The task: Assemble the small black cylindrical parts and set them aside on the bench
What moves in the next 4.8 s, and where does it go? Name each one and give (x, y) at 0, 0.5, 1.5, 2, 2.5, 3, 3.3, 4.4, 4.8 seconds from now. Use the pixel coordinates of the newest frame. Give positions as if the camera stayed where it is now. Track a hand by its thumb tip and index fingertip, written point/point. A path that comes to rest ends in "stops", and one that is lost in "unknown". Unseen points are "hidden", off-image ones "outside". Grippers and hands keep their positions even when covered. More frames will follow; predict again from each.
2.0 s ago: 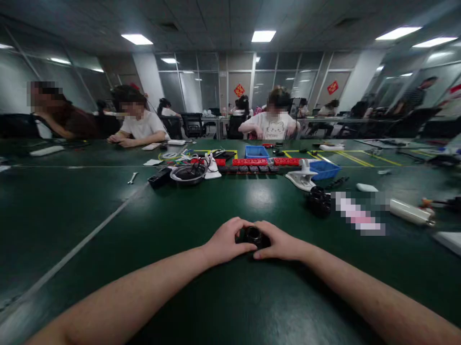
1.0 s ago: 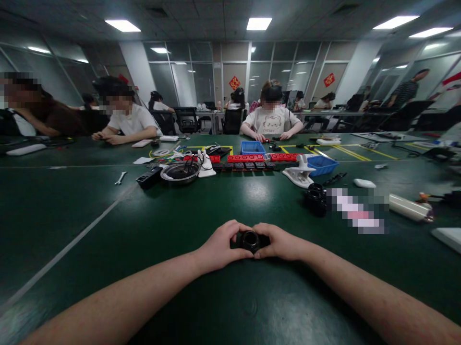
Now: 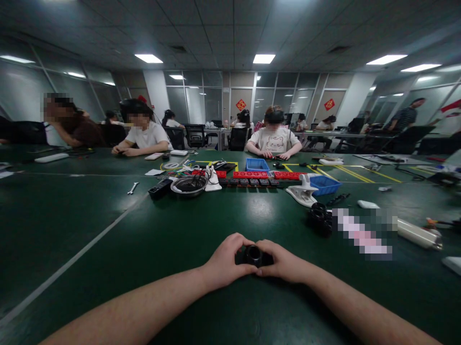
right hand: (257, 275)/(252, 259) (257, 273)/(251, 259) (257, 276)/(250, 255) (259, 275)/(248, 258) (254, 273)/(256, 259) (251, 280)/(248, 252) (259, 278)/(251, 261) (255, 273)/(261, 259) (248, 272)/(252, 252)

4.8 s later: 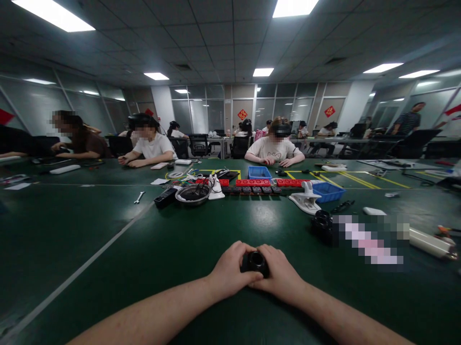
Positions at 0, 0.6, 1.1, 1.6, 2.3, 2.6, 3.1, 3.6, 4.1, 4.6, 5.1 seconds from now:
right hand: (252, 282)/(256, 261) (263, 283)/(256, 268) (264, 283)/(256, 269) (258, 275)/(264, 265) (265, 285)/(258, 271) (265, 284)/(256, 270) (264, 283)/(258, 270) (256, 278)/(265, 268) (260, 285)/(253, 266) (264, 282)/(256, 268) (264, 284)/(258, 269)

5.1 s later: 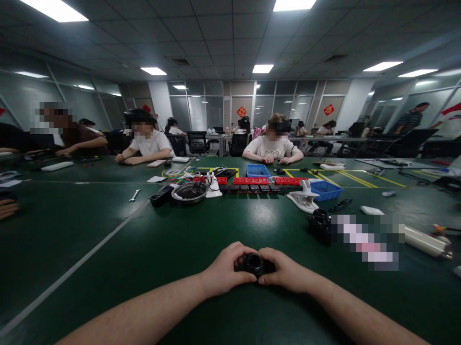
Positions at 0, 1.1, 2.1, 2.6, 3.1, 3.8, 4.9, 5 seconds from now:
black threaded cylindrical fitting: (253, 263) (256, 264) (250, 269) (211, 234) (159, 212) stops
black ring nut: (255, 268) (259, 270) (273, 240) (268, 253) (267, 256) (261, 255) (153, 203) (154, 204)
left hand: (254, 280)/(258, 257) (261, 281)/(262, 258) (257, 284)/(251, 265) (218, 241)/(211, 233) (167, 215)/(155, 213) (265, 269)/(272, 251) (161, 204)/(155, 197) (161, 207)/(153, 199)
right hand: (260, 284)/(255, 268) (258, 287)/(257, 269) (271, 248)/(272, 230) (267, 263)/(259, 243) (265, 264)/(260, 236) (279, 235)/(276, 224) (270, 240)/(267, 233) (270, 240)/(267, 233)

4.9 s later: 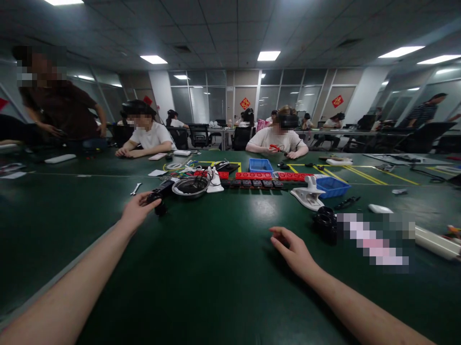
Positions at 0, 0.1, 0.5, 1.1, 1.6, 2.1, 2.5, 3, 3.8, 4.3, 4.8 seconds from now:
black ring nut: (153, 198) (154, 199) (158, 204) stops
black cylindrical fitting with nut: (325, 217) (325, 217) (325, 217) (325, 217) (328, 217) (296, 229) (259, 243) (261, 254) stops
left hand: (160, 199)/(154, 192) (161, 202)/(153, 194) (166, 206)/(161, 199) (221, 243)/(222, 217) (268, 284)/(277, 253) (267, 279)/(274, 249) (255, 265)/(252, 230) (261, 268)/(265, 242) (261, 265)/(256, 248) (262, 269)/(264, 247) (257, 264)/(263, 250)
right hand: (273, 239)/(270, 232) (273, 239)/(270, 231) (273, 241)/(269, 233) (323, 202)/(320, 196) (325, 210)/(333, 215) unknown

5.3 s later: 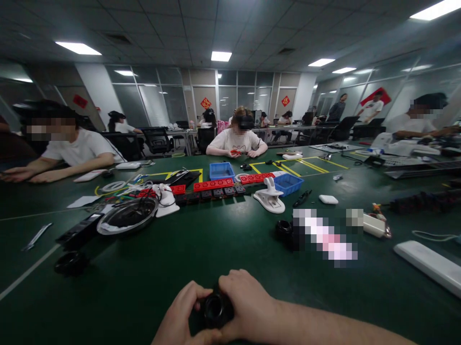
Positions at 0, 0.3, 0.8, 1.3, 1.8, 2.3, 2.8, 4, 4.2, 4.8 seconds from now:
right hand: outside/(224, 303) outside/(215, 301) (223, 341)/(212, 314) (220, 343)/(216, 313) outside/(219, 305) (218, 344)/(208, 312) (221, 341)/(212, 314) (218, 336)/(210, 309) (219, 334)/(209, 310) (205, 334)/(220, 302)

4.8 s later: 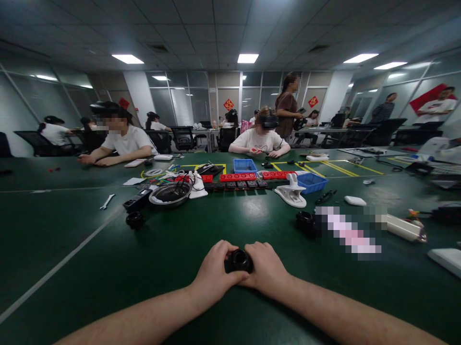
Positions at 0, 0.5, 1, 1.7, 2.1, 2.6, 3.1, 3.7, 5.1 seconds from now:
left hand: (243, 275)/(238, 257) (244, 273)/(243, 254) (243, 270)/(244, 253) (245, 274)/(237, 256) (244, 273)/(243, 255) (244, 274)/(243, 255) (244, 270)/(238, 253) (243, 273)/(245, 252) (242, 271)/(246, 248)
right hand: (235, 281)/(246, 263) (244, 282)/(242, 264) (246, 282)/(241, 263) (235, 281)/(243, 260) (247, 281)/(241, 265) (246, 281)/(241, 265) (234, 280)/(242, 257) (247, 280)/(239, 263) (248, 277)/(238, 259)

